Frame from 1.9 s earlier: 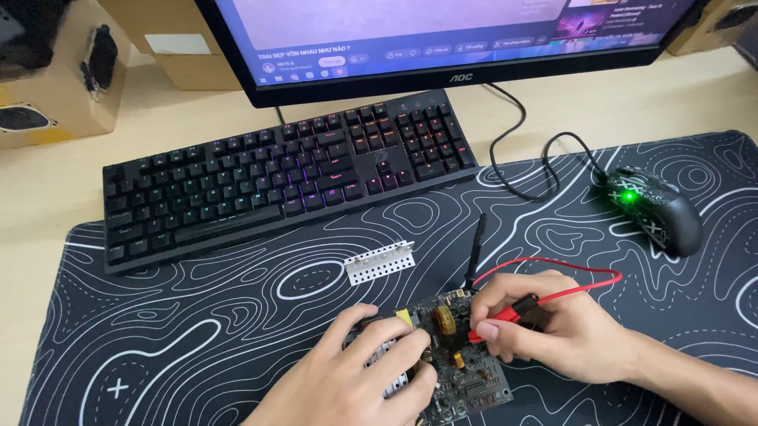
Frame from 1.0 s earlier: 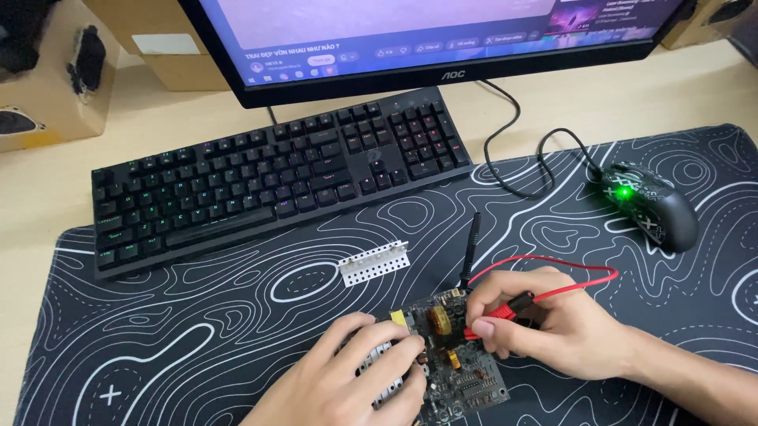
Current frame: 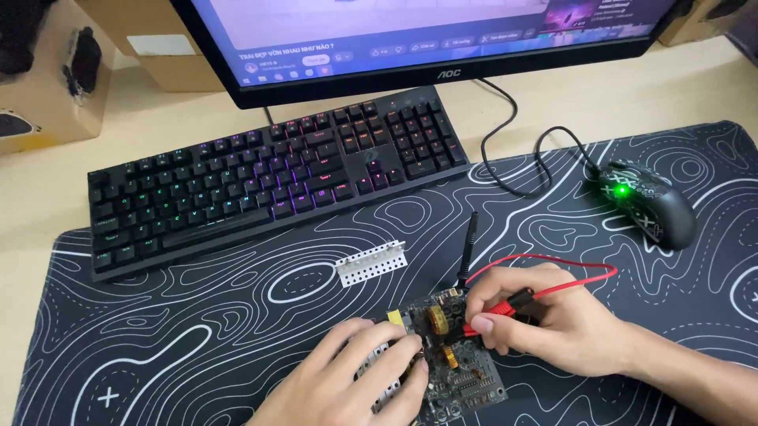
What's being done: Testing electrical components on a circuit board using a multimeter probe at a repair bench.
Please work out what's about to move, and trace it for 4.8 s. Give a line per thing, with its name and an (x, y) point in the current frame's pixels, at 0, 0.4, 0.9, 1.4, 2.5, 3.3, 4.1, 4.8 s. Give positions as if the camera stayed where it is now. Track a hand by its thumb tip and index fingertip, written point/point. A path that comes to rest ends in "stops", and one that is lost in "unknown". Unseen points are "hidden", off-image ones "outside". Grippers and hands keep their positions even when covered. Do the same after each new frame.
left hand: (412, 364)/(417, 368) (411, 367)/(419, 371) (418, 366)/(426, 369) (421, 375)/(441, 366) (423, 368)/(445, 364) (417, 381)/(447, 359) (406, 379)/(415, 373) (406, 381)/(415, 376)

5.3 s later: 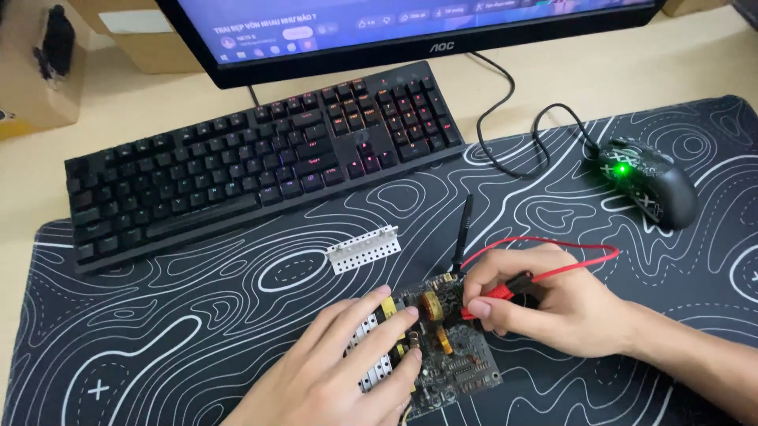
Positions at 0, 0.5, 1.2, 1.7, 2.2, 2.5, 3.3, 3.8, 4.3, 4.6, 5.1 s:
red multimeter probe: (497, 293) (501, 303) (486, 334) (487, 334) (488, 330) (487, 333) (491, 323) (496, 342) (490, 335) stops
circuit board with heatsink: (424, 348) (419, 345) (410, 343) stops
left hand: (407, 379)/(410, 356) (407, 391)/(404, 368) (408, 377)/(408, 364) (406, 375)/(409, 364) (403, 376)/(408, 363) (403, 375)/(409, 364) (404, 375)/(408, 363) (400, 371)/(406, 363) (401, 373)/(409, 361) (399, 367)/(410, 362) (399, 366)/(410, 363)
right hand: (471, 307)/(473, 312) (476, 312)/(474, 320) (465, 343)/(456, 342) (465, 342)/(460, 346) (464, 337)/(462, 344) (462, 340)/(455, 345) (467, 331)/(461, 336) (474, 344)/(469, 351) (467, 340)/(462, 350) (470, 340)/(466, 347) (469, 338)/(469, 343)

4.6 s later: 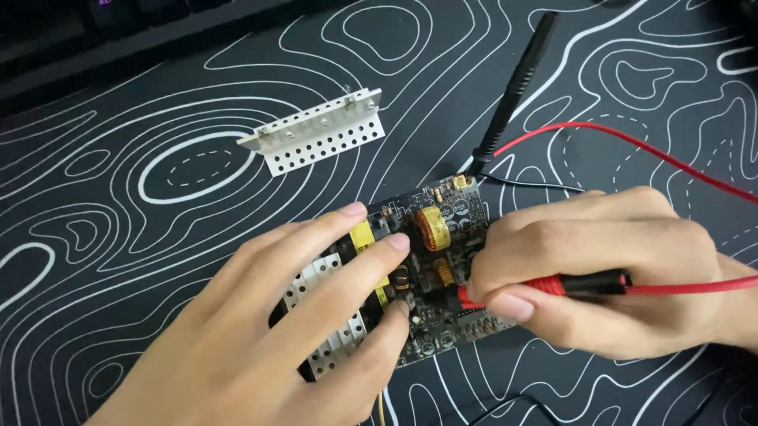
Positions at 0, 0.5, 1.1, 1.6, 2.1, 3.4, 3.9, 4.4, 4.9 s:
red multimeter probe: (539, 288) (540, 279) (542, 280) (540, 279) (575, 248) (524, 335) (532, 354) (535, 352) (533, 344)
left hand: (380, 322)/(396, 317) (380, 321)/(396, 317) (381, 321)/(392, 318) (380, 340)/(395, 316) (404, 348)/(432, 305) (370, 362)/(398, 281) (358, 414)/(366, 216) (364, 401)/(366, 218) (365, 400)/(368, 219)
right hand: (499, 294)/(486, 295) (496, 288)/(490, 288) (500, 292)/(491, 293) (503, 290)/(484, 278) (529, 245)/(517, 263) (492, 337)/(470, 329) (489, 356)/(470, 348) (497, 352)/(477, 346) (494, 353)/(476, 344)

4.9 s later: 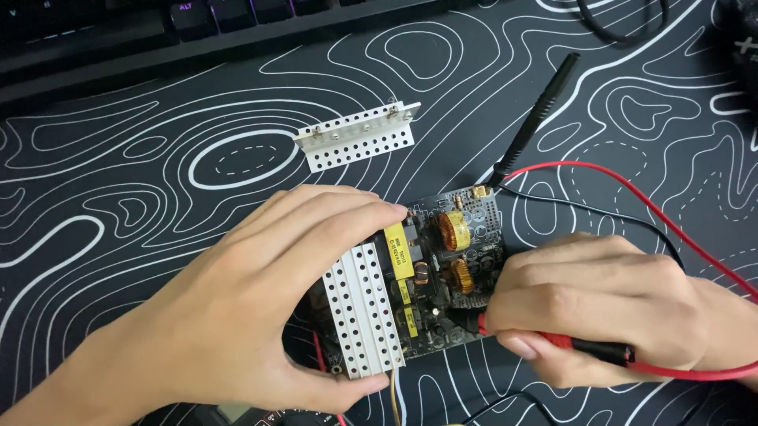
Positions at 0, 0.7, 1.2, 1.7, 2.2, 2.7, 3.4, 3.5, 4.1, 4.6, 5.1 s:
red multimeter probe: (547, 337) (512, 353) (518, 335) (514, 345) (508, 334) (519, 317) (550, 231) (554, 228) (528, 225) (525, 254) (549, 249)
circuit board with heatsink: (415, 284) (415, 290) (416, 291) (417, 294) (417, 288) (414, 289) (416, 280) (415, 277) (421, 272) stops
left hand: (385, 384)/(404, 215) (382, 377)/(404, 213) (389, 382)/(407, 211) (391, 388)/(406, 210) (389, 378)/(411, 216) (379, 361)/(398, 195) (378, 375)/(403, 203) (380, 381)/(402, 205) (387, 386)/(404, 209) (388, 384)/(409, 205) (386, 392)/(408, 209)
right hand: (512, 343)/(493, 336) (468, 352)/(457, 329) (474, 332)/(463, 320) (471, 352)/(454, 331) (474, 352)/(457, 328) (492, 334)/(467, 306) (548, 238)/(506, 221) (546, 236)/(507, 219) (518, 244)/(476, 221) (505, 276)/(483, 241) (538, 270)/(505, 237)

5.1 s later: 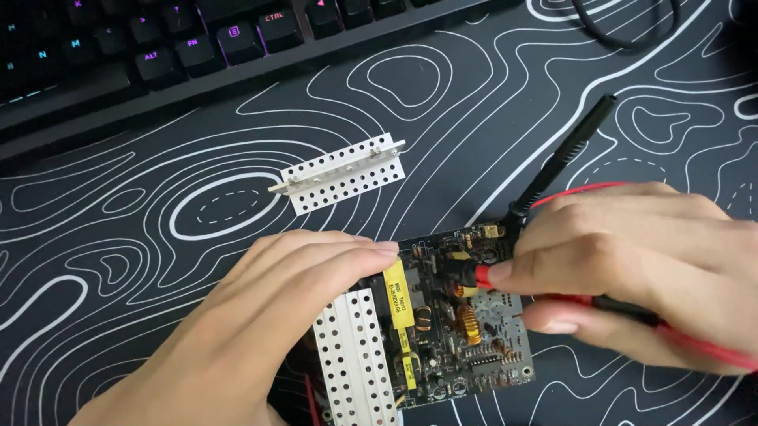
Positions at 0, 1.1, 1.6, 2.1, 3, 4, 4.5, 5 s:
red multimeter probe: (551, 292) (606, 175) (589, 211) (577, 238) (580, 296) (481, 328) (520, 291) (481, 345)
circuit board with heatsink: (417, 328) (411, 334) (396, 346) (396, 363) (433, 345) (403, 367) (392, 372) (405, 369)
left hand: outside/(396, 254) (347, 421)/(352, 234) (305, 414)/(329, 225) (319, 425)/(332, 241) (360, 417)/(375, 245) (334, 419)/(344, 238) outside/(339, 242) outside/(344, 252)
right hand: (541, 314)/(502, 279) (581, 183)/(554, 202) unknown

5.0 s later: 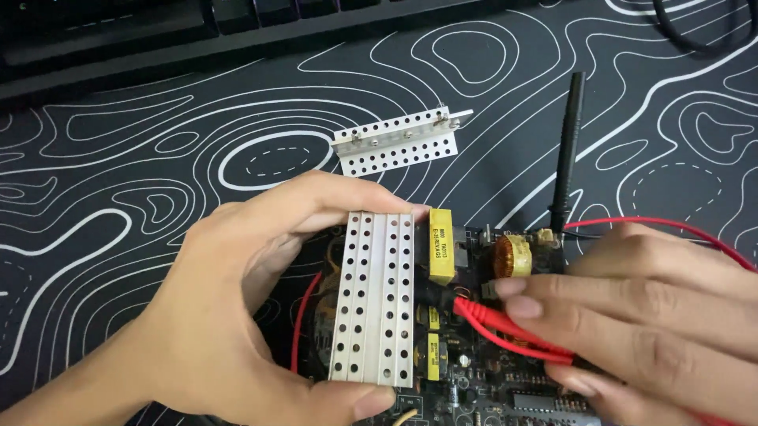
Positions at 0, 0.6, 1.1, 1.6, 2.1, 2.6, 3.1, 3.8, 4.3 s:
red multimeter probe: (519, 328) (511, 330) (592, 309) (595, 255) (604, 232) (593, 277) stops
circuit board with heatsink: (452, 334) (455, 328) (469, 316) (463, 307) (466, 315) (462, 304) stops
left hand: (386, 402)/(400, 212) (387, 392)/(406, 211) (408, 414)/(431, 212) (426, 398)/(434, 223) outside/(443, 205) (430, 410)/(449, 211) outside/(449, 207) (430, 421)/(451, 207) (429, 416)/(450, 206)
right hand: (555, 371)/(510, 307) (526, 369)/(500, 304) (646, 339)/(580, 289) (652, 265)/(605, 227) (658, 243)/(617, 211) (582, 297)/(537, 258) (584, 291)/(533, 260) stops

